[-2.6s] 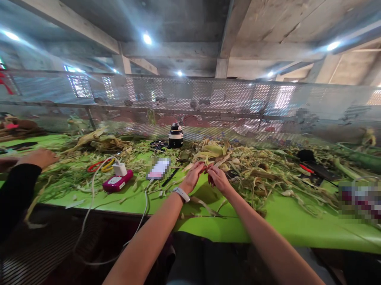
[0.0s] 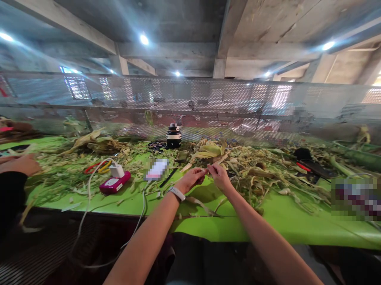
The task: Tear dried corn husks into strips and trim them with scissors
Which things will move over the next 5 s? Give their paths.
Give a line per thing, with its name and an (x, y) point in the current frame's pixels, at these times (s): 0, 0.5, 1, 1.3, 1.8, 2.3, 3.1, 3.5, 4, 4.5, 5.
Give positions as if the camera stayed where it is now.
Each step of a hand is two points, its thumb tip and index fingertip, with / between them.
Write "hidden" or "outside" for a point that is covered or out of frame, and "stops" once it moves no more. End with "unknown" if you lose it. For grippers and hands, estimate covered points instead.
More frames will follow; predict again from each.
thin folded corn husk strip: (207, 170) (207, 170) (207, 172) (206, 177) (208, 179) (203, 169) (203, 167) (205, 169) (204, 170) (208, 173) (203, 171)
left hand: (209, 171)/(206, 174) (210, 170)/(205, 175) (211, 174)/(204, 179) (213, 184)/(209, 186) (212, 184)/(209, 188) (207, 169)/(202, 173) (204, 165)/(200, 169) (205, 168)/(204, 169) (205, 167)/(202, 170) (209, 175)/(207, 178) (212, 179)/(207, 181)
right hand: (207, 166)/(211, 174) (208, 166)/(212, 175) (210, 167)/(213, 174) (203, 176)/(212, 184) (206, 174)/(213, 181) (205, 171)/(207, 180) (204, 171)/(207, 179) (203, 169)/(206, 179) (203, 171)/(207, 182) (208, 166)/(211, 176) (203, 173)/(202, 172)

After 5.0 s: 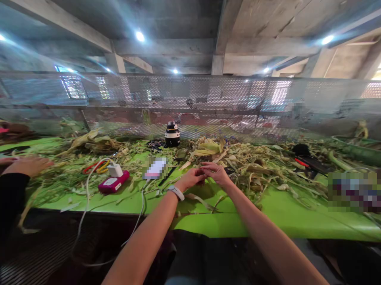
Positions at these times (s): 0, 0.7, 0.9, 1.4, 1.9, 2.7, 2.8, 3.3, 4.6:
thin folded corn husk strip: (202, 169) (206, 171) (209, 166) (207, 168) (202, 164) (203, 162) (204, 161) (205, 163) (206, 166)
left hand: (211, 176)/(206, 179) (210, 175)/(209, 179) (204, 164)/(209, 170) (209, 174)/(208, 175) (202, 163)/(204, 164) (205, 164)/(206, 163) (206, 164)/(206, 164) (207, 165)/(208, 164) (205, 167)/(205, 164)
right hand: (202, 171)/(201, 170) (204, 165)/(205, 167) (216, 157)/(214, 165) (206, 165)/(209, 171) (198, 171)/(197, 172) (200, 171)/(201, 173) (200, 170)/(202, 173) (201, 169)/(201, 172) (196, 175)/(198, 179)

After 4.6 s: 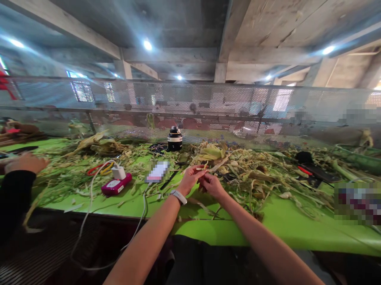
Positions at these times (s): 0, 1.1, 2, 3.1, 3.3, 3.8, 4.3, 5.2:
thin folded corn husk strip: (207, 171) (208, 175) (206, 168) (203, 170) (200, 167) (191, 160) (191, 161) (195, 165)
left hand: (206, 171)/(206, 169) (213, 182)/(209, 190) (203, 166)/(205, 171) (203, 169)/(203, 169) (201, 166)/(201, 166) (191, 160)/(192, 160) (189, 162)/(192, 159) (196, 167)/(195, 165)
right hand: (197, 179)/(200, 184) (206, 170)/(205, 174) (212, 166)/(208, 172) (205, 174)/(207, 176) (206, 172)/(206, 174) (212, 169)/(214, 168) (212, 169)/(213, 169) (197, 197)/(190, 188)

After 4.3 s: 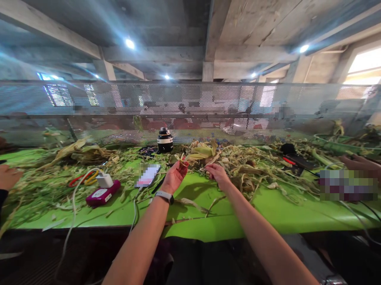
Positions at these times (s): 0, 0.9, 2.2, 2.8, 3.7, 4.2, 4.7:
thin folded corn husk strip: (182, 162) (187, 165) (192, 165) (191, 164) (187, 162) (198, 164) (195, 165)
long pale corn husk piece: (213, 161) (213, 161) (210, 161) (203, 168) (201, 175) (198, 178) (193, 179)
left hand: (180, 162)/(183, 159) (187, 167)/(186, 165) (191, 168)/(191, 166) (190, 169)/(190, 166) (190, 164)/(189, 172) (200, 170)/(201, 167) (199, 167)/(199, 169)
right hand: (204, 168)/(205, 168) (191, 197)/(183, 188) (214, 165)/(219, 165) (222, 165)/(222, 166) (212, 157)/(214, 156) (200, 172)/(203, 174) (198, 175)/(201, 177)

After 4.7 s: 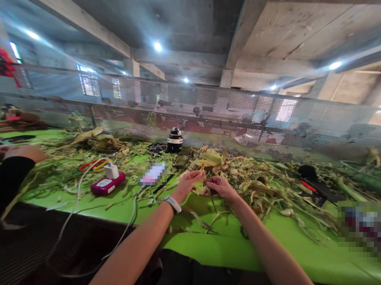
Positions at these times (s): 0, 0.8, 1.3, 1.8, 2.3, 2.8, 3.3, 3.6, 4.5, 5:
thin folded corn husk strip: (202, 172) (188, 161) (187, 159) (196, 166) (197, 168) (200, 170) (204, 176) (204, 177) (198, 170) (192, 168)
long pale corn husk piece: (201, 190) (195, 192) (208, 188) stops
black-handled scissors: hidden hidden hidden (225, 186) (227, 177) (218, 185) (218, 188) (217, 188) (229, 185) (226, 186)
left hand: (206, 175)/(205, 177) (194, 165)/(192, 168) (191, 165)/(190, 171) (198, 171)/(197, 177) (198, 173)/(196, 180) (201, 174)/(198, 180) (205, 181)/(204, 184) (206, 181)/(204, 184) (202, 171)/(197, 178) (195, 165)/(191, 171)
right hand: (204, 184)/(206, 186) (197, 198)/(198, 200) (221, 191)/(219, 192) (229, 192)/(230, 192) (226, 184)/(228, 180) (217, 194)/(222, 193) (215, 196)/(220, 196) (214, 197)/(221, 196) (230, 187)/(232, 188) (224, 178)/(223, 178)

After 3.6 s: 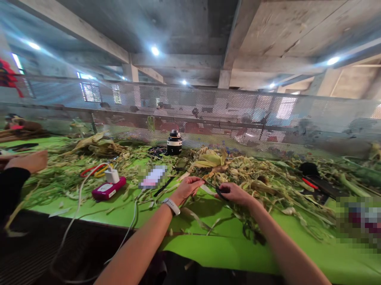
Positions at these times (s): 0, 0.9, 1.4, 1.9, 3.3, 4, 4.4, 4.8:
thin folded corn husk strip: (204, 178) (197, 172) (191, 170) (203, 180) (204, 176) (194, 168) (193, 166) (198, 167)
black-handled scissors: (217, 189) (229, 185) (226, 187) hidden hidden (228, 188) stops
left hand: (206, 182)/(204, 186) (201, 173)/(196, 179) (194, 167)/(190, 173) (207, 177)/(200, 182) (209, 180)/(207, 184) (200, 172)/(197, 176) stops
right hand: (214, 198)/(221, 197) (230, 188)/(233, 188) (223, 179)/(223, 178) (213, 192)/(210, 193) (210, 189)/(213, 186) (231, 188)/(232, 187) (233, 191)/(235, 192) (231, 194)/(229, 190)

